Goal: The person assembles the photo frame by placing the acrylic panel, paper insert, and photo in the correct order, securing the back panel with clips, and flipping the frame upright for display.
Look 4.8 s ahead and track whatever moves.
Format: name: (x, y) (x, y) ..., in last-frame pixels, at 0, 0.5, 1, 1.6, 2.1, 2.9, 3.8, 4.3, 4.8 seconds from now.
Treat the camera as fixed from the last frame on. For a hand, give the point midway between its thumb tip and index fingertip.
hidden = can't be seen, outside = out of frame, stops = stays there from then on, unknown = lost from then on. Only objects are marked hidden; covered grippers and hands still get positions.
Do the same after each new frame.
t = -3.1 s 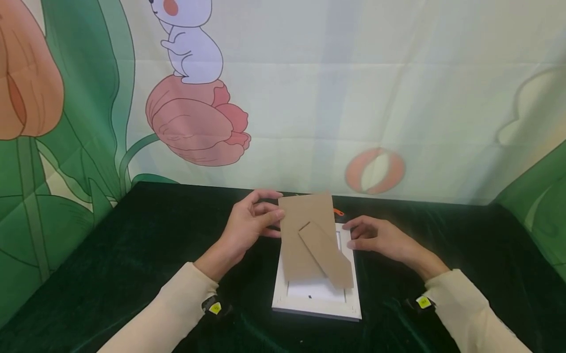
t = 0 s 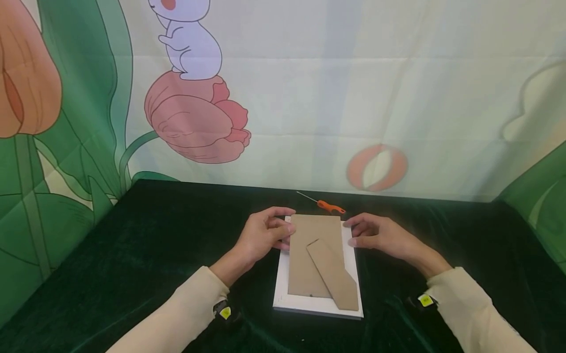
left hand: (294, 217) (293, 221) (297, 224) (297, 224) (297, 226) (296, 227) (298, 230) stops

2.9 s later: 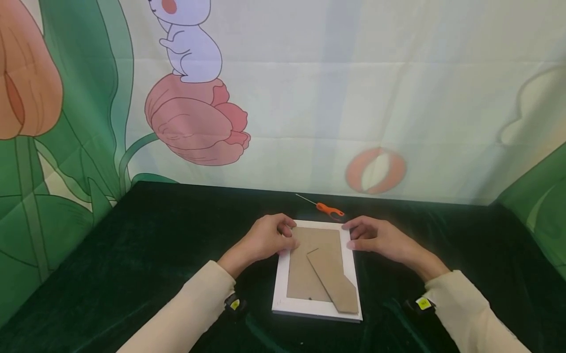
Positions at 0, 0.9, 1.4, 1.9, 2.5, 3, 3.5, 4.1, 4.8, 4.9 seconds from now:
left hand: (295, 229) (297, 232) (299, 234) (299, 235) (307, 234) (315, 233) (314, 235) stops

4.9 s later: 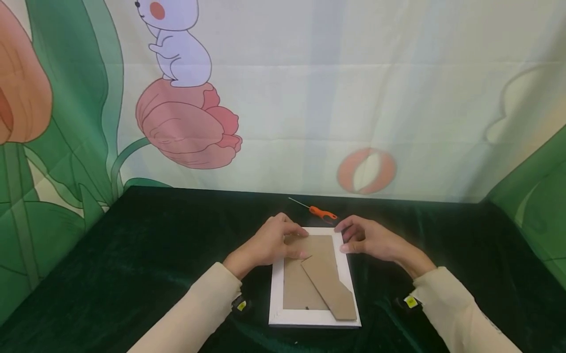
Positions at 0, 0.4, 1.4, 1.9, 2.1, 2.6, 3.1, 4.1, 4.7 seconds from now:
left hand: (306, 240) (304, 238) (301, 236) (286, 225) (285, 231) stops
right hand: (334, 234) (334, 234) (334, 234) (333, 234) (333, 234) (333, 235) (333, 234) (333, 233) (331, 204)

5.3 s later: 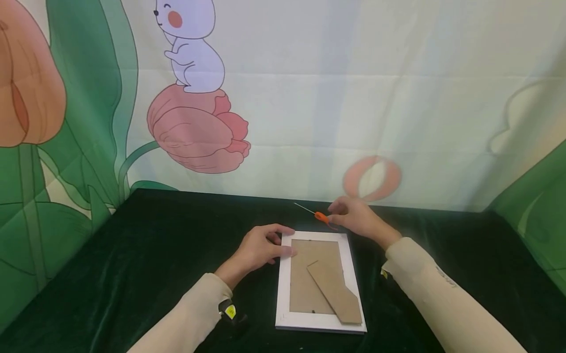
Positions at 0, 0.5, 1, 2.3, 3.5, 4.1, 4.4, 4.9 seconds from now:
orange-handled screwdriver: (318, 215) (319, 215) (324, 213) (355, 226) (379, 259) (383, 269) stops
right hand: (325, 212) (320, 214) (326, 214) (351, 226) (374, 254) (379, 262) stops

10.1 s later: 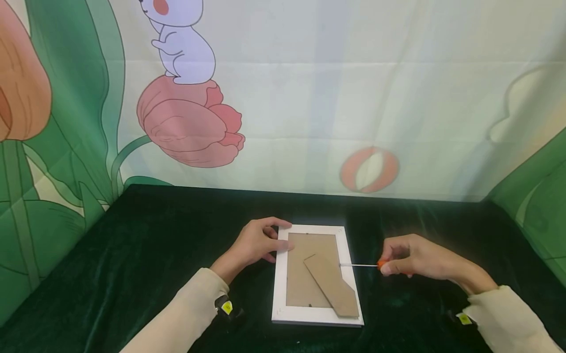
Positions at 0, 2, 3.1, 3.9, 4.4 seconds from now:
orange-handled screwdriver: (381, 265) (380, 260) (377, 255) (375, 252) (374, 249)
right hand: (375, 260) (373, 257) (368, 254) (367, 253) (365, 247)

